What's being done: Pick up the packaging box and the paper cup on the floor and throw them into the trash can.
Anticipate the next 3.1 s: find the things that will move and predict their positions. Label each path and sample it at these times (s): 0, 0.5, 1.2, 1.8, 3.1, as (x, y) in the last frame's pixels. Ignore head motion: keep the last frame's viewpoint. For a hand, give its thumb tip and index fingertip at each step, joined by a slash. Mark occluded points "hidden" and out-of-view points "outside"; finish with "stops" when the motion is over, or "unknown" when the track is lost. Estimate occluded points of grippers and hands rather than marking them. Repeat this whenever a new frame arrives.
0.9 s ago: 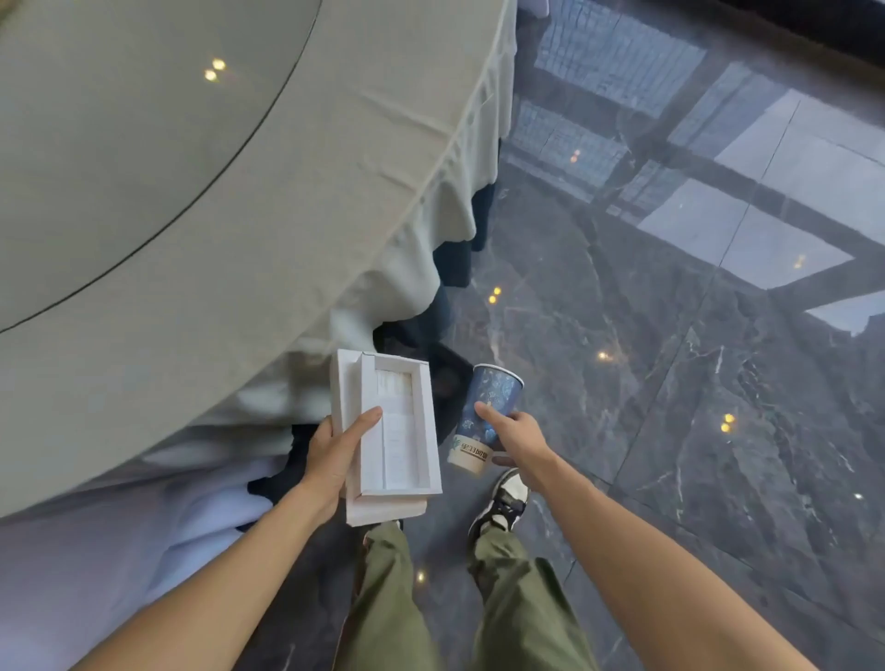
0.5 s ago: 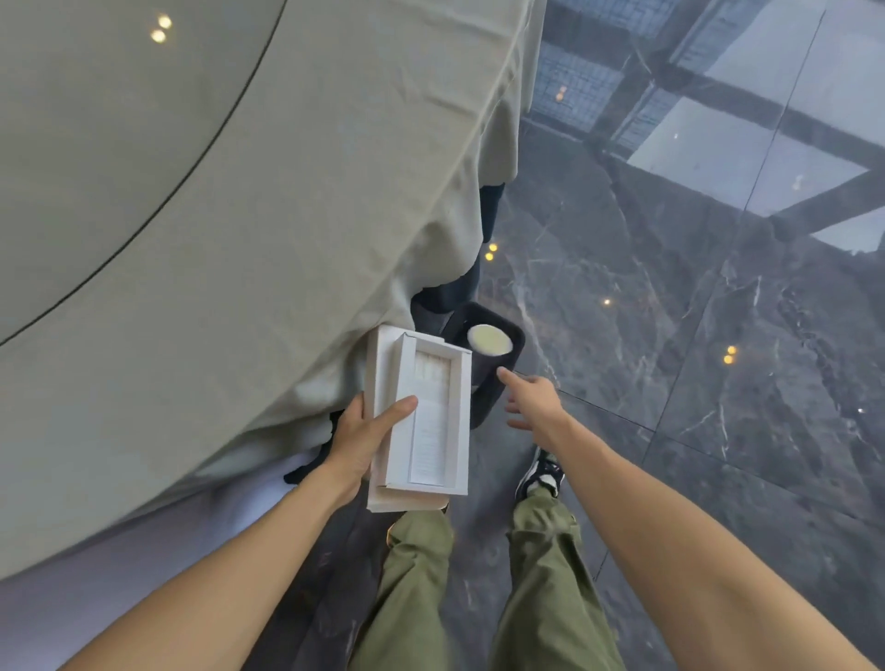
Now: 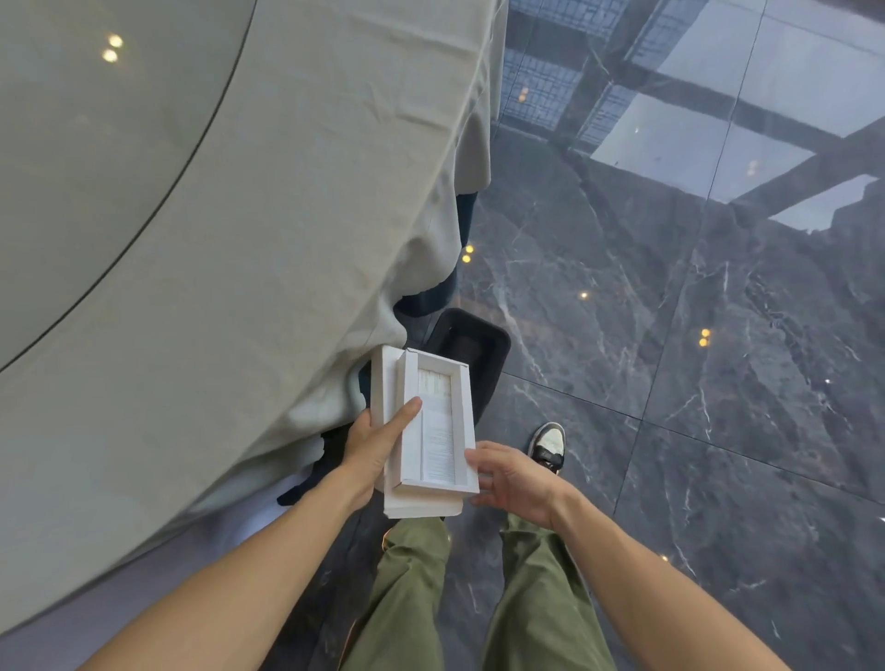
blue paper cup: (459, 373) (438, 389) (438, 389) (438, 389) hidden
white inner packaging tray: (437, 422) (466, 386) (450, 362) (450, 362) hidden
white printed packaging box: (389, 429) (399, 442) (417, 435) (465, 405) (447, 366)
left hand: (417, 400)/(403, 405) (386, 425)/(378, 431) (402, 419)/(395, 425) (423, 430)/(417, 429) (416, 414)/(406, 402)
right hand: (462, 458)/(454, 459) (482, 390)/(484, 403) (468, 406)/(470, 424) (485, 402)/(481, 413) (445, 412)/(424, 377)

